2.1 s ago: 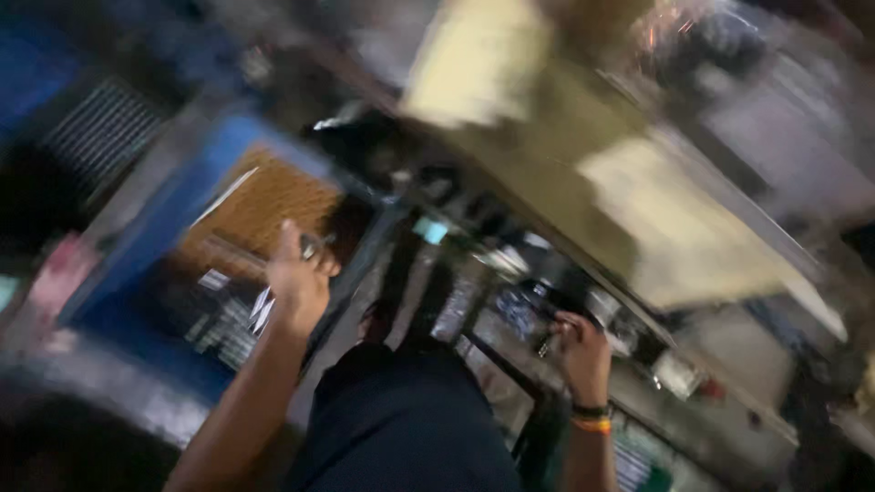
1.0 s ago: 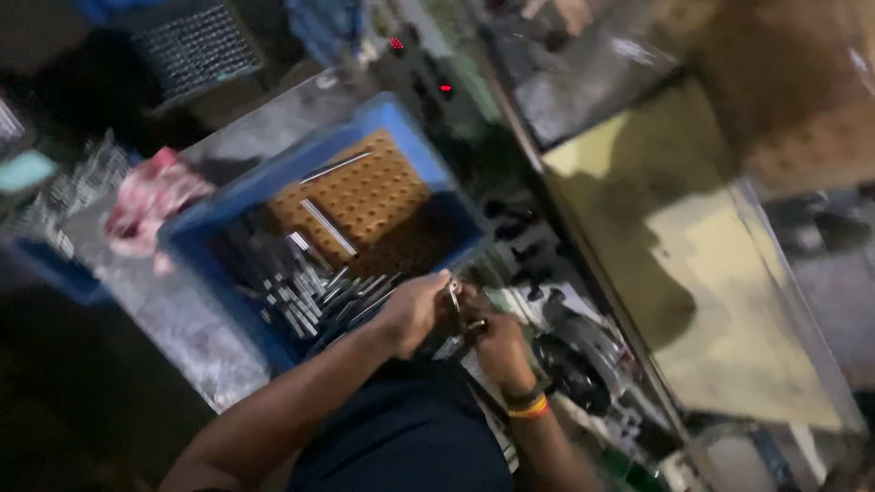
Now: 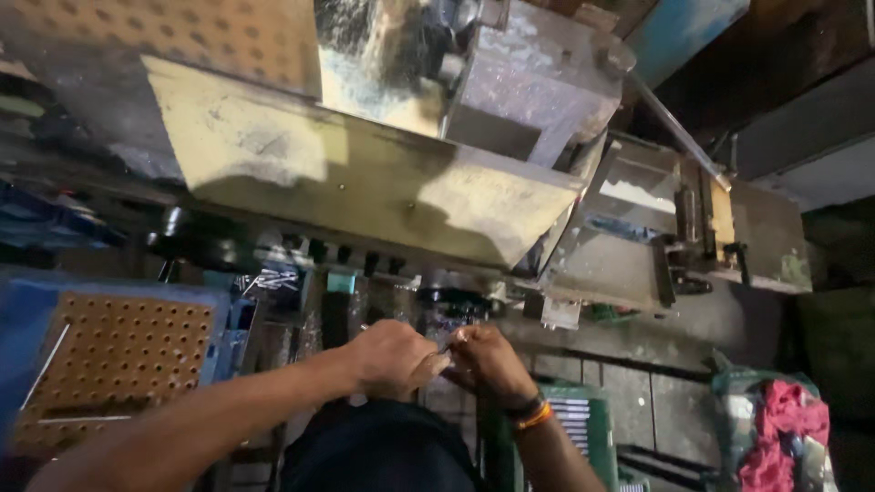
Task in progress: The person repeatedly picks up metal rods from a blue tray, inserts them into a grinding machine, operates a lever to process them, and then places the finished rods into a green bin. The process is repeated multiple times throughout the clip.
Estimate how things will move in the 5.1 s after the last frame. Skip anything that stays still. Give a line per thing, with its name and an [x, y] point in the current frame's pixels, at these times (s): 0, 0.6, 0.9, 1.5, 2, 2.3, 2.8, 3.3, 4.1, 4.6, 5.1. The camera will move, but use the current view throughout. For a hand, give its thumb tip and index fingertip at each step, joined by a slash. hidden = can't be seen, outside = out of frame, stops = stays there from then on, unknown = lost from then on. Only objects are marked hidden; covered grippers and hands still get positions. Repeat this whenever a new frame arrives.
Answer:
long steel lever: [680, 133] [680, 133] [680, 133] [680, 133] [680, 133] [680, 133] [682, 137] [688, 142] [677, 145] [682, 141] [698, 135]
steel rod: hidden hidden hidden outside outside outside [415, 10] hidden hidden hidden hidden
steel rod: [443, 351] hidden hidden hidden outside [447, 44] [441, 19] outside outside outside outside
small metal clamp collar: [435, 355] [214, 287] [214, 281] [197, 303] outside outside outside outside outside outside outside
small brass-coloured key tool: [458, 336] hidden hidden hidden [594, 263] [614, 251] hidden hidden hidden hidden hidden
left hand: [439, 362]/[420, 368] [209, 279]/[204, 300] [205, 275]/[200, 298] [196, 292]/[192, 327] [448, 36]/[444, 42] outside outside outside outside outside [392, 0]/[390, 8]
right hand: [462, 328]/[460, 347] [532, 325]/[538, 331] [525, 329]/[528, 333] [524, 341]/[530, 347] [581, 254]/[575, 267] [625, 237]/[615, 230] [688, 187]/[708, 177] [693, 191]/[719, 181] [684, 191]/[711, 178] [682, 195]/[721, 182] [671, 252]/[706, 229]

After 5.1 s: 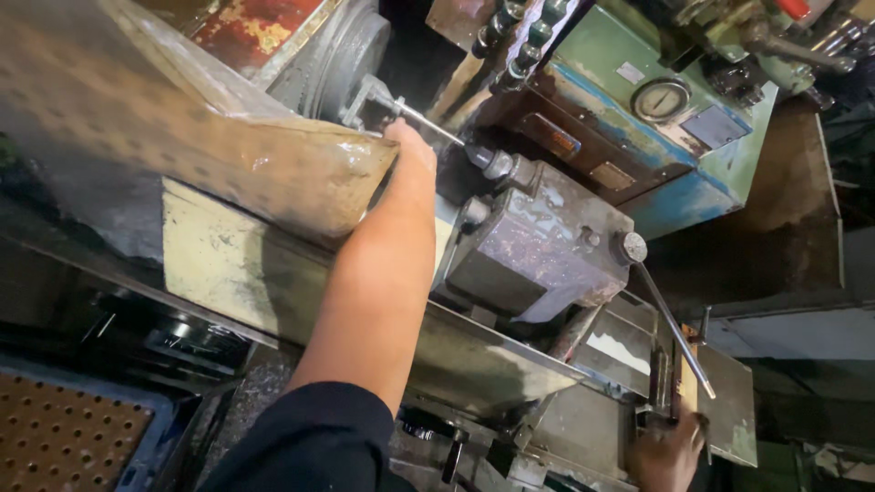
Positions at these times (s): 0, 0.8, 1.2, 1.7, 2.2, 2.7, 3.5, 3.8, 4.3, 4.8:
steel rod: hidden hidden [546, 172] outside outside outside outside outside outside outside
small metal clamp collar: [363, 131] [359, 136] [639, 192] outside outside outside outside outside outside outside
left hand: [403, 125]/[400, 131] [376, 109]/[376, 119] [553, 162]/[550, 171] outside outside outside outside outside outside outside
right hand: [646, 416]/[680, 399] [515, 458]/[529, 440] [511, 486]/[523, 465] outside outside outside outside outside outside outside

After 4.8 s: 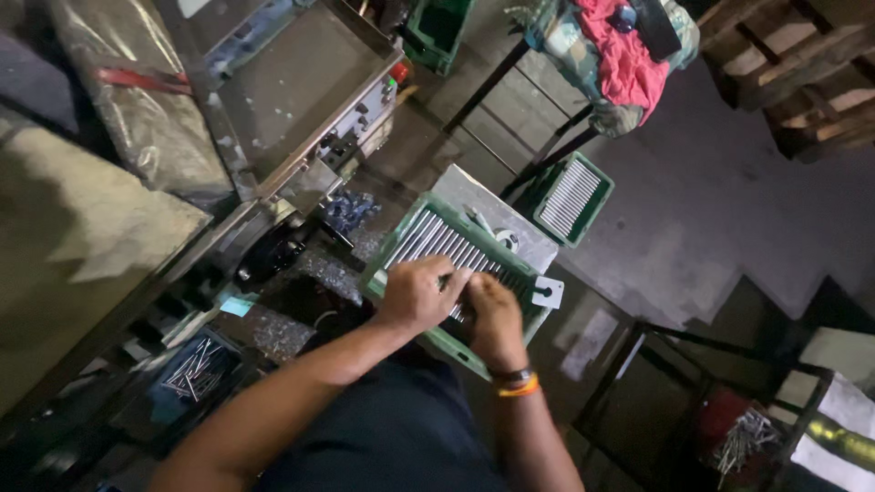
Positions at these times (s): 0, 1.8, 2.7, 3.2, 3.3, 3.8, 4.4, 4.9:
small metal clamp collar: [444, 280] outside outside outside outside outside outside outside
left hand: [469, 269]/[448, 284] outside outside outside outside outside [185, 455]/[209, 469] [249, 481]/[259, 479]

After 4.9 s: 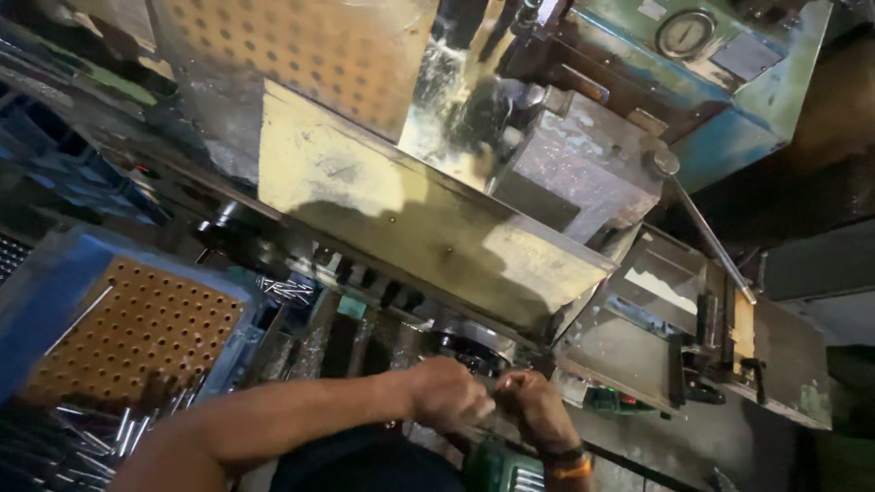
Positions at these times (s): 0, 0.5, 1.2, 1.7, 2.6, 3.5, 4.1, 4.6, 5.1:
long steel lever: [714, 239] [714, 239] [714, 264] [705, 262] [702, 268] stops
steel rod: hidden [483, 60] [485, 92] [458, 91] hidden [606, 255] outside outside outside
steel rod: hidden hidden [495, 110] [482, 85] [475, 66] [475, 66] hidden hidden hidden
small metal clamp collar: hidden [455, 44] [447, 65] [434, 75] [408, 92] [648, 212] outside outside outside
small metal clamp collar: [485, 396] [552, 194] [478, 88] [455, 55] [447, 50] [447, 50] hidden hidden hidden
small brass-coloured key tool: [503, 390] [598, 380] [707, 309] hidden hidden hidden hidden outside outside
left hand: [485, 401]/[460, 406] [528, 186]/[533, 207] [471, 69]/[477, 75] [455, 64]/[453, 66] [442, 89]/[436, 93] [627, 205]/[620, 215] outside outside outside
right hand: [507, 375]/[499, 393] [610, 349]/[601, 371] [713, 313]/[744, 300] [711, 305]/[732, 310] [653, 380]/[689, 364] [546, 391]/[548, 380] outside outside outside

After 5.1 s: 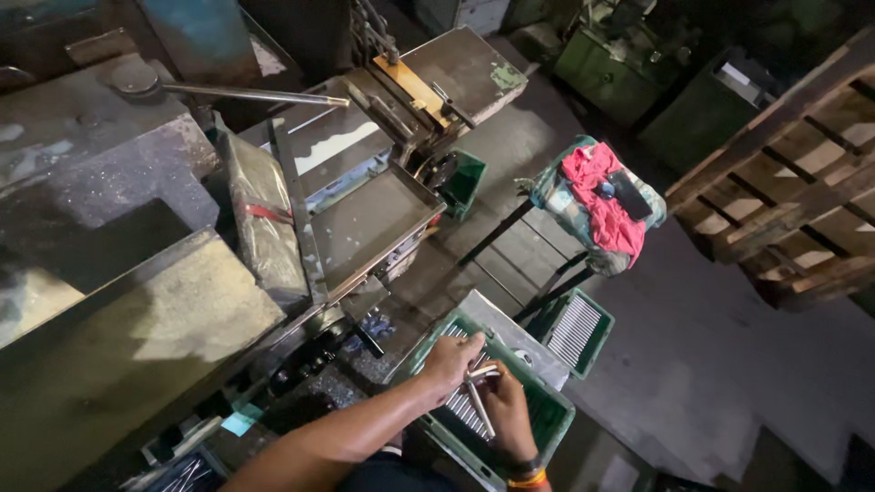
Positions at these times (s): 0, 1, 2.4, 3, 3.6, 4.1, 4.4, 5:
steel rod: [477, 403] [502, 396] [515, 326] [468, 346] hidden hidden hidden hidden
small metal clamp collar: [465, 347] [488, 341] [501, 310] [455, 306] [239, 441] outside outside outside
flat metal snap gauge: [474, 379] [587, 412] [570, 384] [570, 384] [570, 384] hidden hidden hidden
small brass-coloured key tool: [483, 372] [601, 407] hidden hidden hidden hidden hidden hidden
left hand: [484, 335]/[475, 363] [505, 336]/[493, 363] [520, 304]/[506, 313] [446, 279]/[452, 299] [215, 425]/[233, 441] outside outside outside
right hand: [480, 388]/[474, 372] [590, 419]/[591, 411] [524, 321]/[518, 340] [472, 356]/[472, 354] [444, 367]/[454, 346] outside outside outside

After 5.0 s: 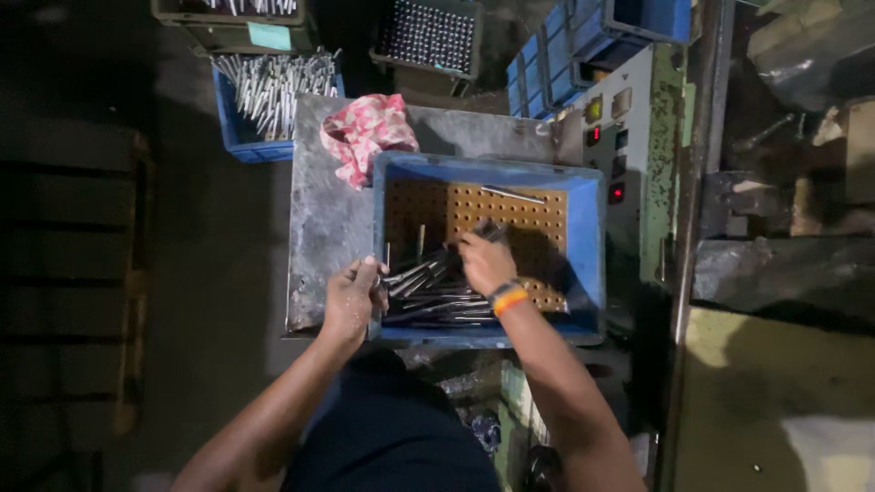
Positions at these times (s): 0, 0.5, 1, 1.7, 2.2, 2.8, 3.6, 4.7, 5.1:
steel rod: hidden [504, 295] [606, 384] outside outside [841, 325] [874, 304] outside outside
small metal clamp collar: [375, 279] [485, 279] [612, 367] outside outside outside outside outside outside
small brass-coloured key tool: hidden hidden [635, 414] outside outside outside hidden hidden hidden
left hand: [370, 259]/[384, 274] [492, 275]/[501, 273] [619, 352]/[615, 372] outside outside outside outside outside outside
right hand: [465, 253]/[453, 250] [524, 306]/[515, 285] [625, 401]/[623, 406] outside outside outside outside outside outside

